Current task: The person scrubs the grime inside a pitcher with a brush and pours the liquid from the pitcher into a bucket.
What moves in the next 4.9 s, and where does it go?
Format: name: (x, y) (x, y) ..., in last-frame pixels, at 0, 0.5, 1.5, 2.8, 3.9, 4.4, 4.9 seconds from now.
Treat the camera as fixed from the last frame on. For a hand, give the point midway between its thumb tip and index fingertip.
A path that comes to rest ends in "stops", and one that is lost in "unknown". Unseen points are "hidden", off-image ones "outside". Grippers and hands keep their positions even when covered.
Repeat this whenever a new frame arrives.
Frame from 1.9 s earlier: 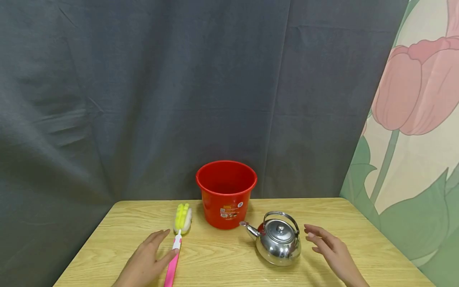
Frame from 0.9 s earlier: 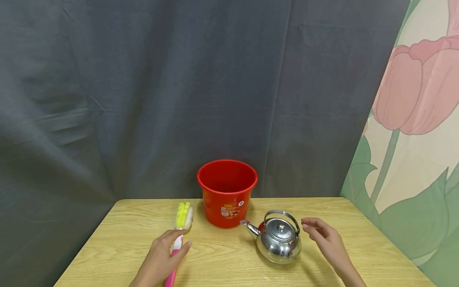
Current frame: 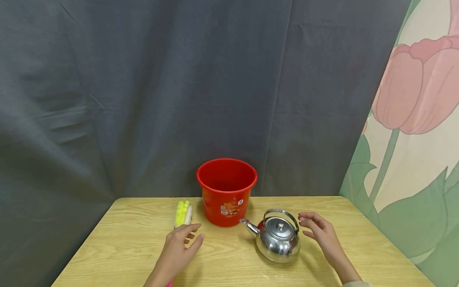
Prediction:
left hand: (209, 231) (224, 235) (251, 228) (265, 226) (277, 225) (282, 226) (286, 226)
right hand: (307, 216) (307, 214) (304, 216) (299, 217) stops

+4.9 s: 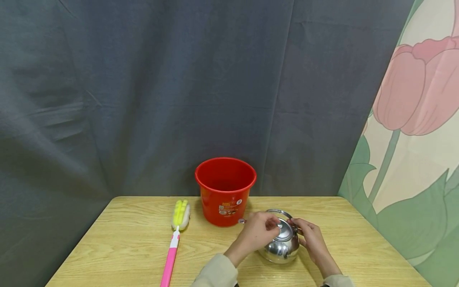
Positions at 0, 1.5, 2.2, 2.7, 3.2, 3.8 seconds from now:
left hand: (285, 226) (295, 224) (294, 226) (291, 229) stops

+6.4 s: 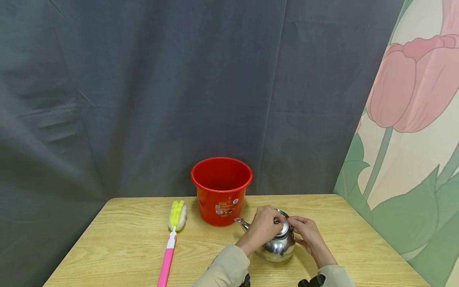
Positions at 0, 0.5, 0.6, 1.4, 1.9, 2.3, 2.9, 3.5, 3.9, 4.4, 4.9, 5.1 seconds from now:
round steel kettle lid: (278, 227) (279, 226) (279, 226) (266, 235) (257, 241) (249, 245) (240, 257) (236, 269) (235, 271) (235, 270) (237, 271) (242, 271)
left hand: (288, 225) (289, 223) (288, 224) (274, 233) (266, 239) (258, 245) (249, 258) (244, 270) (243, 273) (242, 275) (245, 272) (248, 263)

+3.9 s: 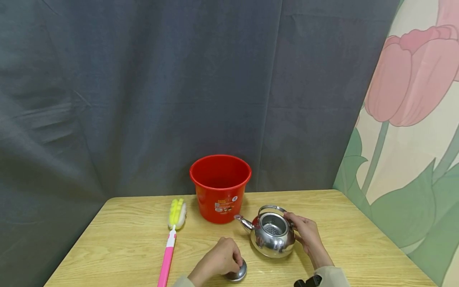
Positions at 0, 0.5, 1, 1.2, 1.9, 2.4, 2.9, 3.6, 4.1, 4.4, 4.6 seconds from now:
round steel kettle lid: (235, 270) (236, 268) (240, 269) (248, 270) stops
left hand: (244, 270) (243, 272) (246, 269) (248, 260) (260, 240) (271, 236) (282, 234) (285, 236) (288, 237) stops

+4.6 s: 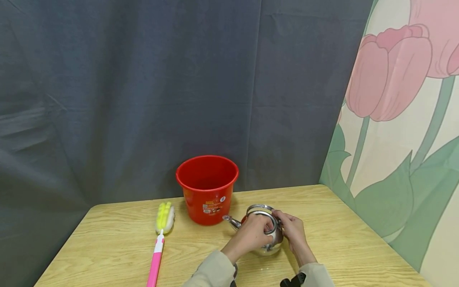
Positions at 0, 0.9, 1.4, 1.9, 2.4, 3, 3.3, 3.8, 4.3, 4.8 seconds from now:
perforated steel strainer basket: (266, 224) (265, 224) (265, 223) (264, 221) (265, 217) (262, 214) (258, 212) (247, 212) (234, 213) (217, 219)
left hand: (277, 236) (275, 232) (275, 232) (276, 229) (278, 226) (275, 222) (272, 220) (262, 219) (250, 221) (234, 226)

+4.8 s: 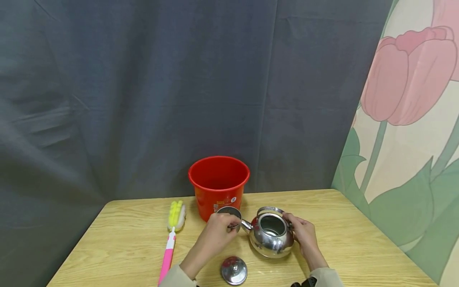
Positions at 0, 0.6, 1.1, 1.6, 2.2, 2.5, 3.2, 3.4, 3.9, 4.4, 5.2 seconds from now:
perforated steel strainer basket: (228, 218) (211, 231) (206, 241) (203, 250) (202, 256) (201, 258) (200, 263) stops
left hand: (245, 227) (226, 238) (220, 251) (218, 262) (216, 268) (215, 272) (208, 258) (189, 251) (177, 260) (176, 264) (173, 270)

